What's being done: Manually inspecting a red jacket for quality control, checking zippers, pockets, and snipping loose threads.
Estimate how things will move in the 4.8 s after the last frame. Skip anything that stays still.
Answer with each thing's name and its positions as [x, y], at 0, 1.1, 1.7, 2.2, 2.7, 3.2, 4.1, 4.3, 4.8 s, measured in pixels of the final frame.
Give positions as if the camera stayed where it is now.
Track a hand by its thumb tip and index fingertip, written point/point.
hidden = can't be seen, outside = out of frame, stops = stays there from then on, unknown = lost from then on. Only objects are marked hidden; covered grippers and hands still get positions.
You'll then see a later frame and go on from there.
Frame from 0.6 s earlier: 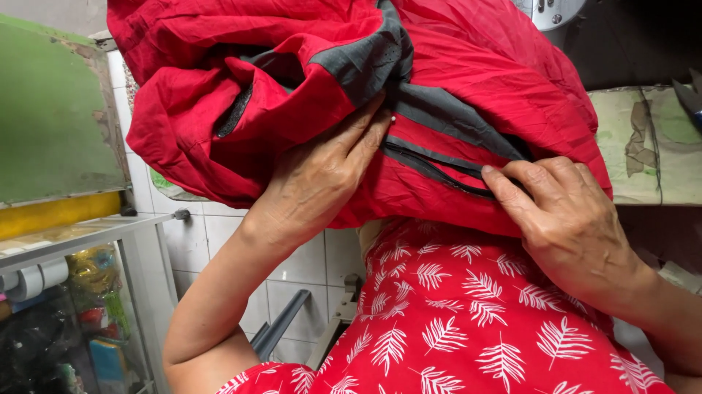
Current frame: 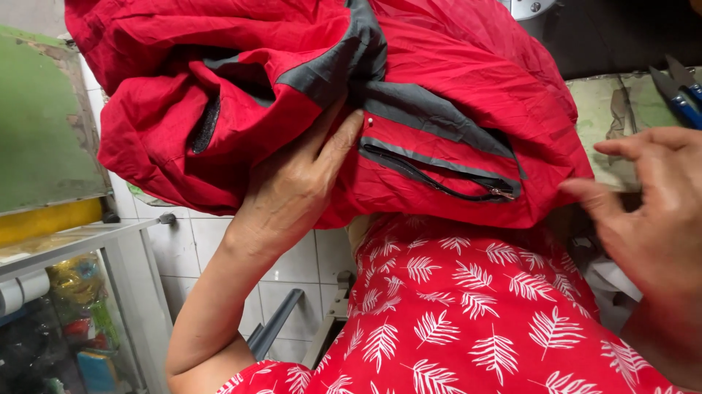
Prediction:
left hand: [322, 144]/[357, 112] [347, 138]/[337, 90] [373, 122]/[373, 97] [483, 96]/[475, 110] [467, 91]/[469, 98] [463, 92]/[456, 115] [451, 105]/[444, 128] [452, 107]/[443, 123] [446, 93]/[437, 111]
right hand: [569, 177]/[604, 153] [622, 103]/[659, 48] [521, 136]/[501, 126] [523, 142]/[511, 137] [524, 129]/[510, 134] [522, 122]/[511, 117] [508, 119]/[514, 118] stops

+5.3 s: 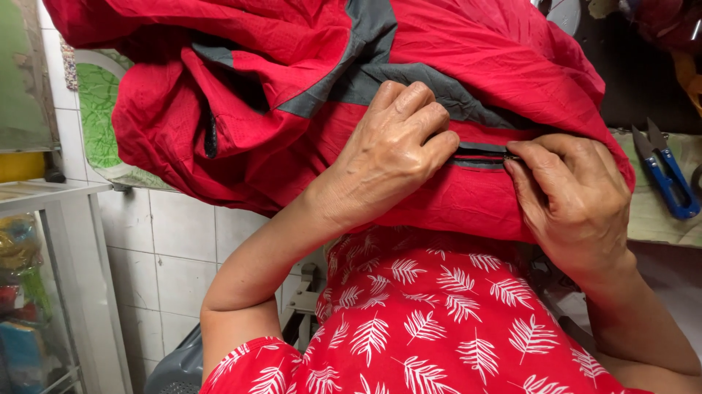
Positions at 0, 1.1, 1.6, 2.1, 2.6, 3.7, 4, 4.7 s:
red jacket with gray panels: [364, 115] [365, 110] [369, 112] [370, 112] [373, 113] [387, 131] [394, 134] [407, 131]
left hand: [446, 122]/[430, 149] [436, 147]/[424, 160] [436, 140]/[427, 161] [439, 142]/[425, 162] [428, 163]/[431, 158] [253, 201]/[241, 171] [288, 194]/[274, 142] [325, 152]/[331, 128]
right hand: [513, 155]/[514, 145] [569, 156]/[564, 147] [546, 170]/[537, 156] [499, 149]/[485, 145] [482, 149]/[473, 145] [492, 175]/[468, 149] [493, 178]/[472, 153] [492, 177]/[476, 154]

